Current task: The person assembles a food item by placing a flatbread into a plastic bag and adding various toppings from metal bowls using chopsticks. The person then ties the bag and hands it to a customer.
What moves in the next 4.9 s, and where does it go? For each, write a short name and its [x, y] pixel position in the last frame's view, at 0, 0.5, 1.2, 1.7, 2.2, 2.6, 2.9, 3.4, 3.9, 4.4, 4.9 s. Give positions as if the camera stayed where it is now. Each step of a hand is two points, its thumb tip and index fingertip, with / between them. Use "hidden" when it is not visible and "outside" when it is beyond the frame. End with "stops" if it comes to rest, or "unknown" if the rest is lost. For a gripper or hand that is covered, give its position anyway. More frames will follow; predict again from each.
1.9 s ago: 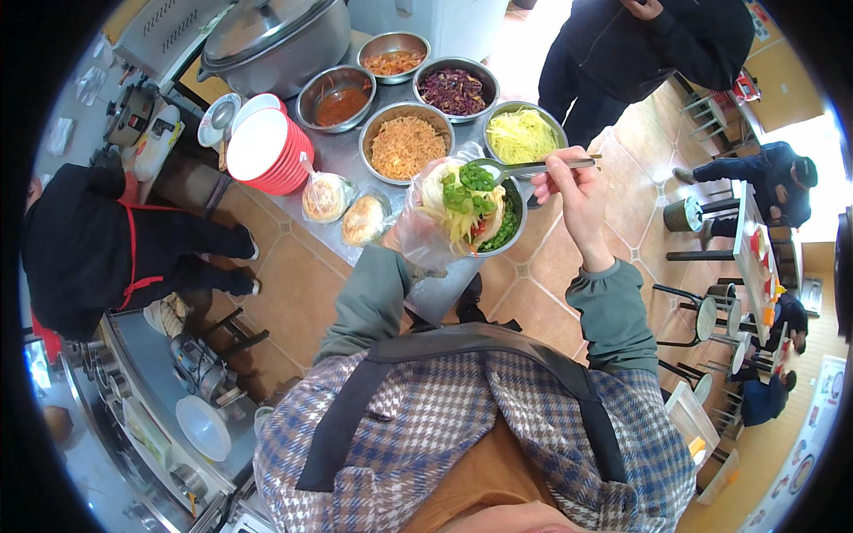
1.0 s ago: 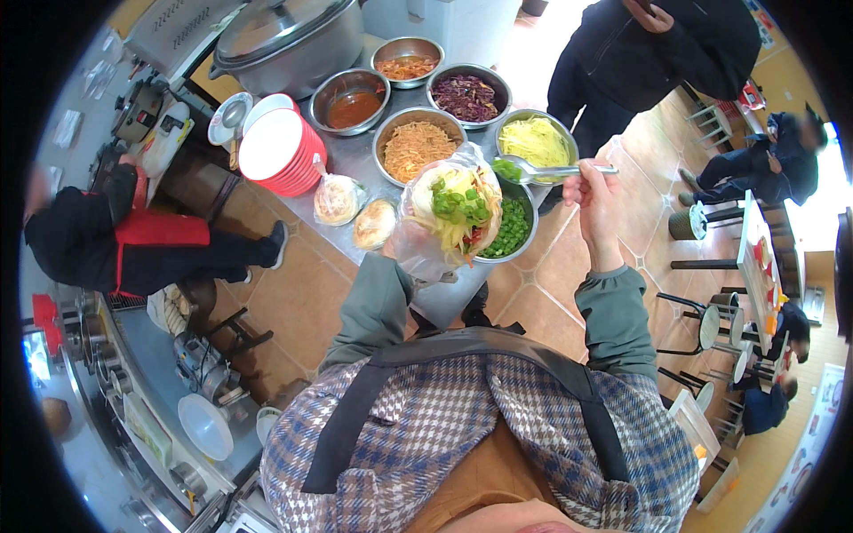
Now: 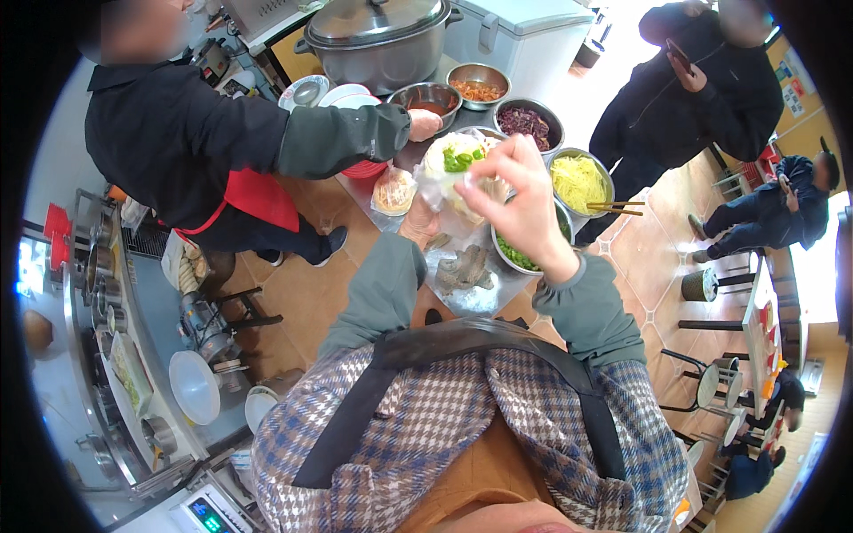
bagged flatbread stuffed with vegetables: [456, 168] [486, 159] [463, 186] [447, 191] [408, 145] [364, 109] [341, 101] [355, 111] [351, 110] stops
left hand: [442, 182]/[463, 153] [489, 184]/[454, 153] [471, 233]/[442, 150] [403, 220]/[416, 158] [389, 169]/[397, 122] [351, 134]/[362, 94] [339, 128]/[357, 91] [360, 75]/[362, 80] [346, 60]/[358, 61] [371, 77]/[378, 84] [365, 92]/[369, 85]
right hand: [467, 191]/[476, 180] [478, 232]/[511, 178] [474, 233]/[484, 167] [442, 217]/[476, 167] [441, 133]/[402, 99] [344, 68]/[326, 38] [330, 45]/[328, 39] [380, 68]/[383, 64] [362, 71]/[370, 68] [373, 80]/[377, 67] [380, 81]/[385, 66]

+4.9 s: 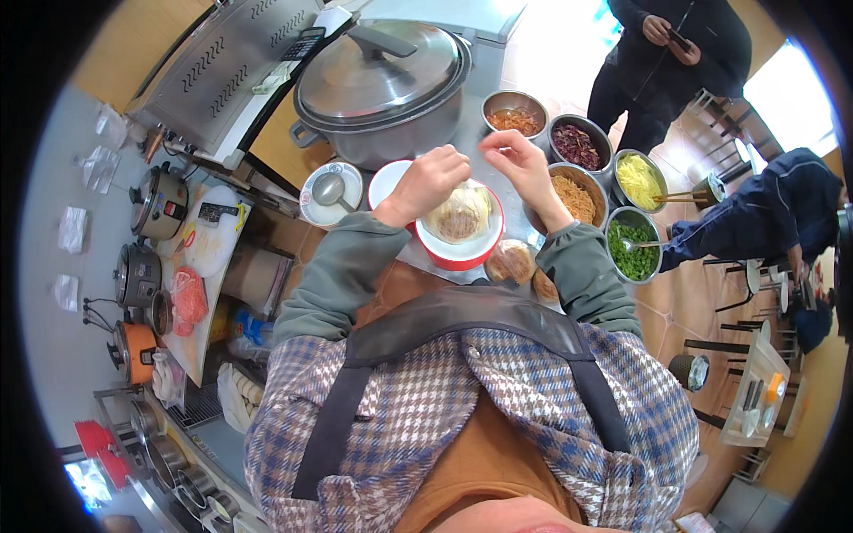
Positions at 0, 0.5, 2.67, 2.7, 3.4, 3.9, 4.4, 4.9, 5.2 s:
left hand: [461, 178]/[465, 169] [427, 200]/[413, 203] [424, 212]/[417, 203] [405, 212]/[398, 202] [56, 280]/[54, 272] [106, 181]/[104, 180] [105, 179]/[103, 178] [95, 175]/[95, 175] [90, 168]/[88, 166]
right hand: [484, 162]/[480, 143] [510, 190]/[503, 183] [511, 176]/[505, 170] [514, 174]/[507, 167] [205, 209]/[196, 207] [220, 197]/[215, 197] [247, 215]/[245, 213] [208, 214]/[208, 212] [129, 183]/[122, 174]

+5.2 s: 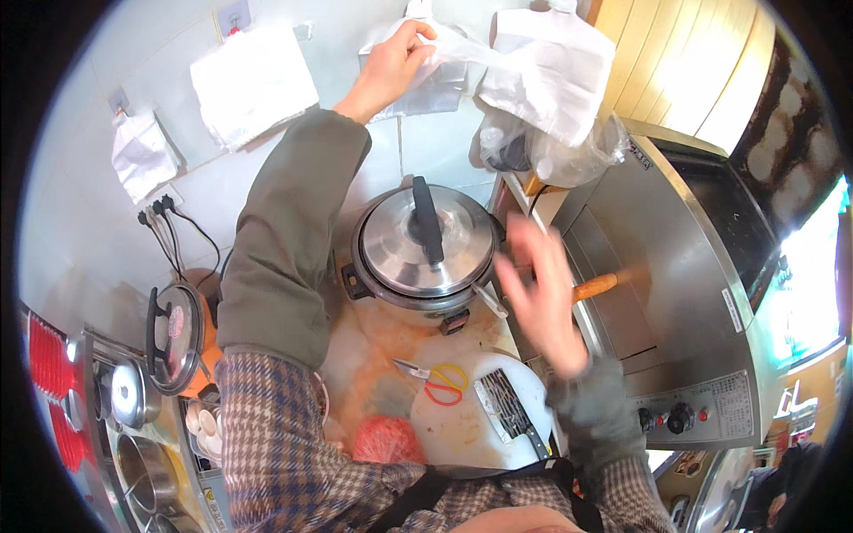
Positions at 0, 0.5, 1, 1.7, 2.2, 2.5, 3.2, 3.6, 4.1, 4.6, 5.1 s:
clear plastic carrier bag: [469, 53] [490, 202] [619, 415] outside hidden hidden hidden hidden hidden hidden hidden
clear plastic carrier bag: hidden hidden hidden hidden hidden hidden [725, 485] [726, 457] [728, 523] hidden hidden
left hand: [429, 50]/[427, 42] [499, 203]/[491, 185] [603, 380]/[611, 381] outside outside unknown
right hand: [502, 268]/[513, 230] [524, 200]/[522, 189] [638, 466]/[610, 456] outside outside unknown

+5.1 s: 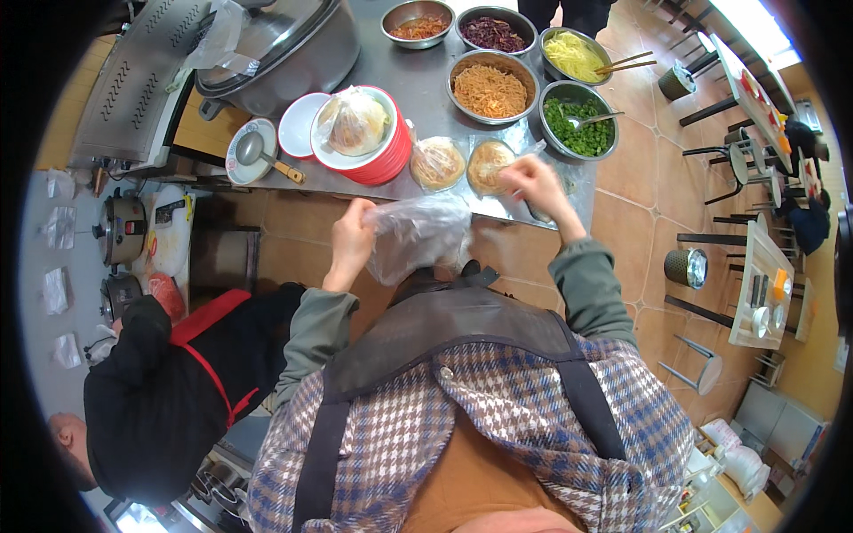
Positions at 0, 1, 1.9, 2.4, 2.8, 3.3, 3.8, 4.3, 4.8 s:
bagged flatbread stuffed with vegetables: [353, 124] [353, 124] [353, 124] [353, 124] [353, 124] [346, 124] [354, 134] [526, 174] [462, 176]
wrapped round flatbread: [490, 167] [483, 230] [497, 182] [505, 154] hidden hidden hidden hidden hidden
wrapped round flatbread: [437, 163] [437, 163] [447, 176] [563, 121] [512, 175] [475, 172] [475, 172] [475, 172] [497, 159]
clear plastic carrier bag: [418, 235] [485, 179] [486, 147] [486, 147] [505, 177] [440, 170] [458, 194] [486, 177] [476, 164]
left hand: [382, 210]/[373, 196] [447, 200]/[453, 185] [435, 192]/[417, 177] [497, 125]/[489, 100] [488, 208]/[490, 205] [485, 201]/[480, 196] [462, 199]/[465, 193] [457, 202]/[470, 192] [454, 179]/[460, 174]
right hand: [497, 174]/[506, 178] [504, 218]/[481, 211] [430, 179]/[426, 157] [581, 112]/[566, 101] [509, 170]/[517, 156] [352, 125]/[345, 79] [359, 151]/[334, 110] [522, 156]/[507, 147] [512, 156]/[500, 135]

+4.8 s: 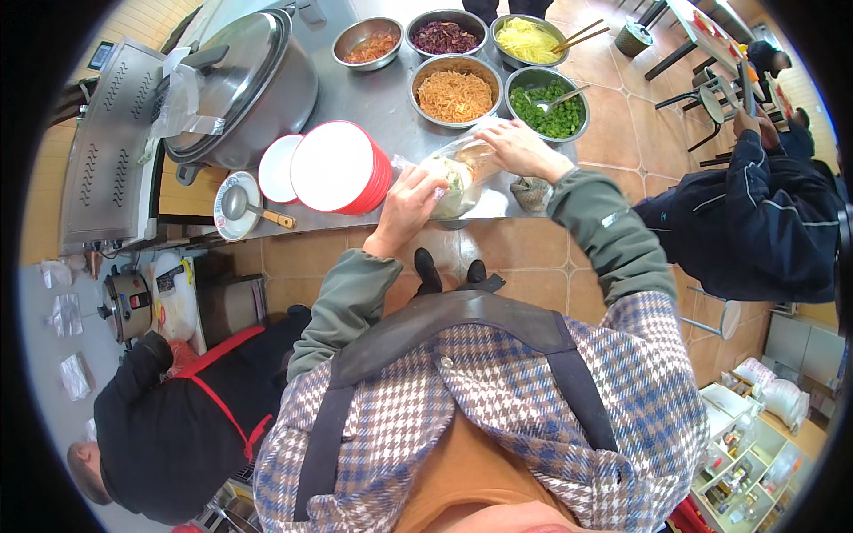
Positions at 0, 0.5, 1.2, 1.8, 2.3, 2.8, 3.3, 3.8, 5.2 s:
bagged flatbread stuffed with vegetables: [446, 187] [430, 193] [444, 77] [495, 26] outside outside hidden hidden hidden
wrapped round flatbread: [476, 160] [496, 151] [444, 24] outside outside outside hidden hidden hidden
clear plastic carrier bag: [457, 173] [456, 178] [440, 25] outside outside outside outside hidden hidden
clear plastic carrier bag: [181, 104] [181, 104] [181, 104] [181, 104] [181, 104] [181, 104] [153, 113] outside outside
left hand: [439, 193]/[444, 187] [388, 166]/[393, 159] outside outside outside outside [202, 66]/[176, 75] outside [643, 477]/[644, 481]
right hand: [490, 155]/[474, 137] [544, 138]/[538, 133] outside outside outside outside [610, 15]/[606, 3] [603, 235]/[601, 223] outside

